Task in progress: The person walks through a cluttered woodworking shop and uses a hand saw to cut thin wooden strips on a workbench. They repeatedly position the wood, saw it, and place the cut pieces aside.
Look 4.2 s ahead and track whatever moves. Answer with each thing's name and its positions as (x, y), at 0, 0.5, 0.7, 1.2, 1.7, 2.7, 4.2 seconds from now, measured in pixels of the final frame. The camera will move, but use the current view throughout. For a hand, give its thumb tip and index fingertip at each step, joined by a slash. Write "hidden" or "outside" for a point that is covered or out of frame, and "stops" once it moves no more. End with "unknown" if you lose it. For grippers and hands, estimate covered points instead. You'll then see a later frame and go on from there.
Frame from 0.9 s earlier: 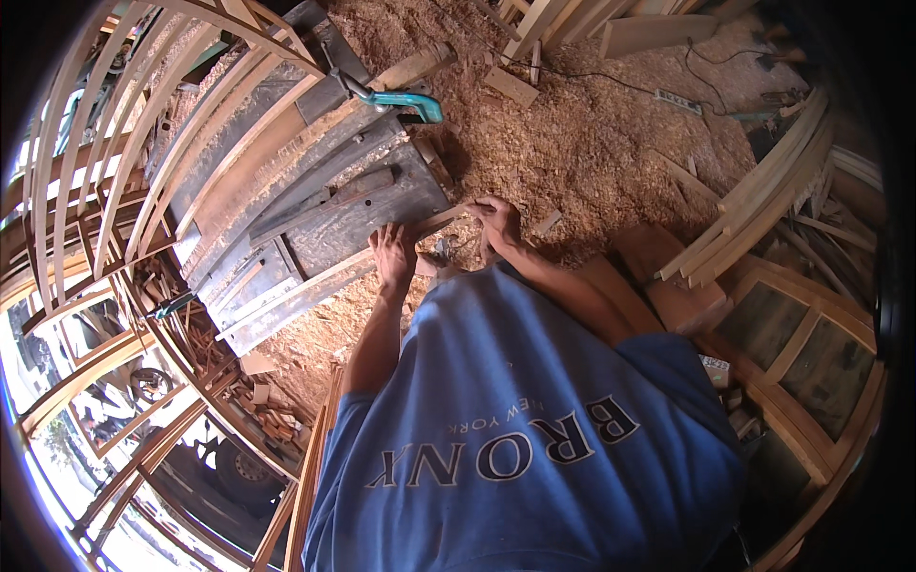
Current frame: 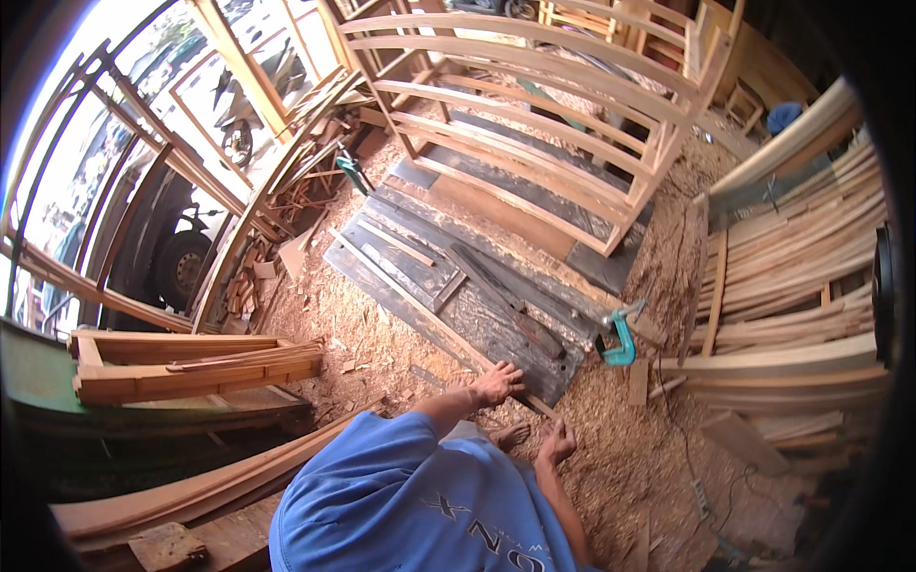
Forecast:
long thin wooden strip: (437, 326) (441, 324) (435, 319) (446, 332) (478, 356) (454, 346) (456, 340)
hand saw with dark wooden handle: (504, 303) (504, 303) (504, 303) (504, 303) (504, 303) (509, 309) (512, 388)
left hand: (505, 398)/(523, 387) (514, 395)/(530, 389) (514, 395)/(528, 388) (510, 401)/(529, 391) (539, 405)/(553, 398) (550, 421)/(559, 404) (499, 366)/(503, 362)
right hand: (562, 418)/(554, 420) (566, 417)/(564, 426) (566, 415)/(567, 423) (564, 421)/(563, 421) (589, 428)/(589, 427) (557, 376)/(566, 361) (469, 426)/(478, 430)

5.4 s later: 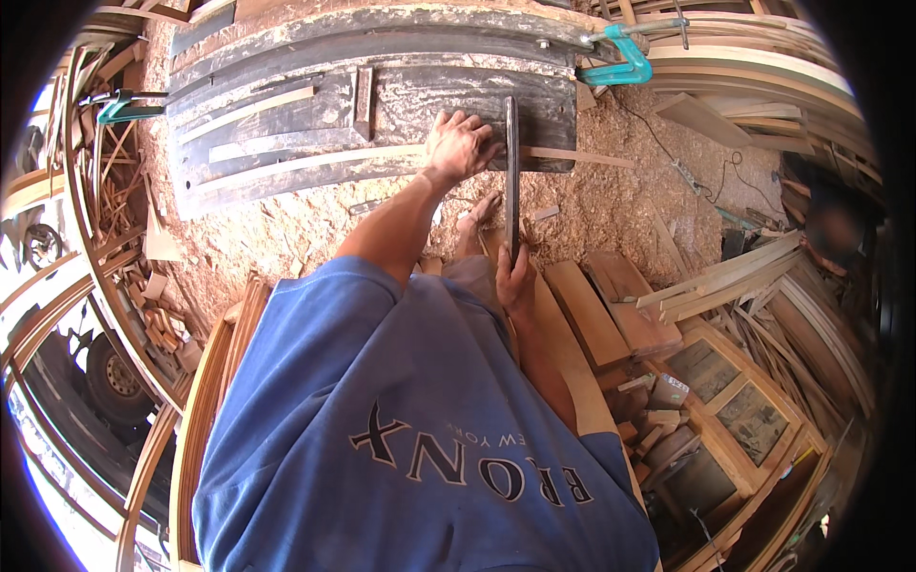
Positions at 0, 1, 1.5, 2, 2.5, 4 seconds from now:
long thin wooden strip: (408, 150) (443, 149) (442, 149) (442, 147) (451, 153) (430, 154)
hand saw with dark wooden handle: (512, 186) (472, 180) (475, 179) (569, 195) (656, 174) (680, 192)
left hand: (498, 147)/(484, 136) (468, 150)/(463, 138) (474, 148)/(461, 138) (487, 147)/(469, 140) (483, 163)/(490, 145) (491, 161)/(490, 145)
right hand: (502, 249)/(507, 248) (483, 259)/(495, 252) (487, 254)/(496, 252) (530, 245)/(527, 242) (625, 171)/(628, 172) (632, 196)/(628, 196)

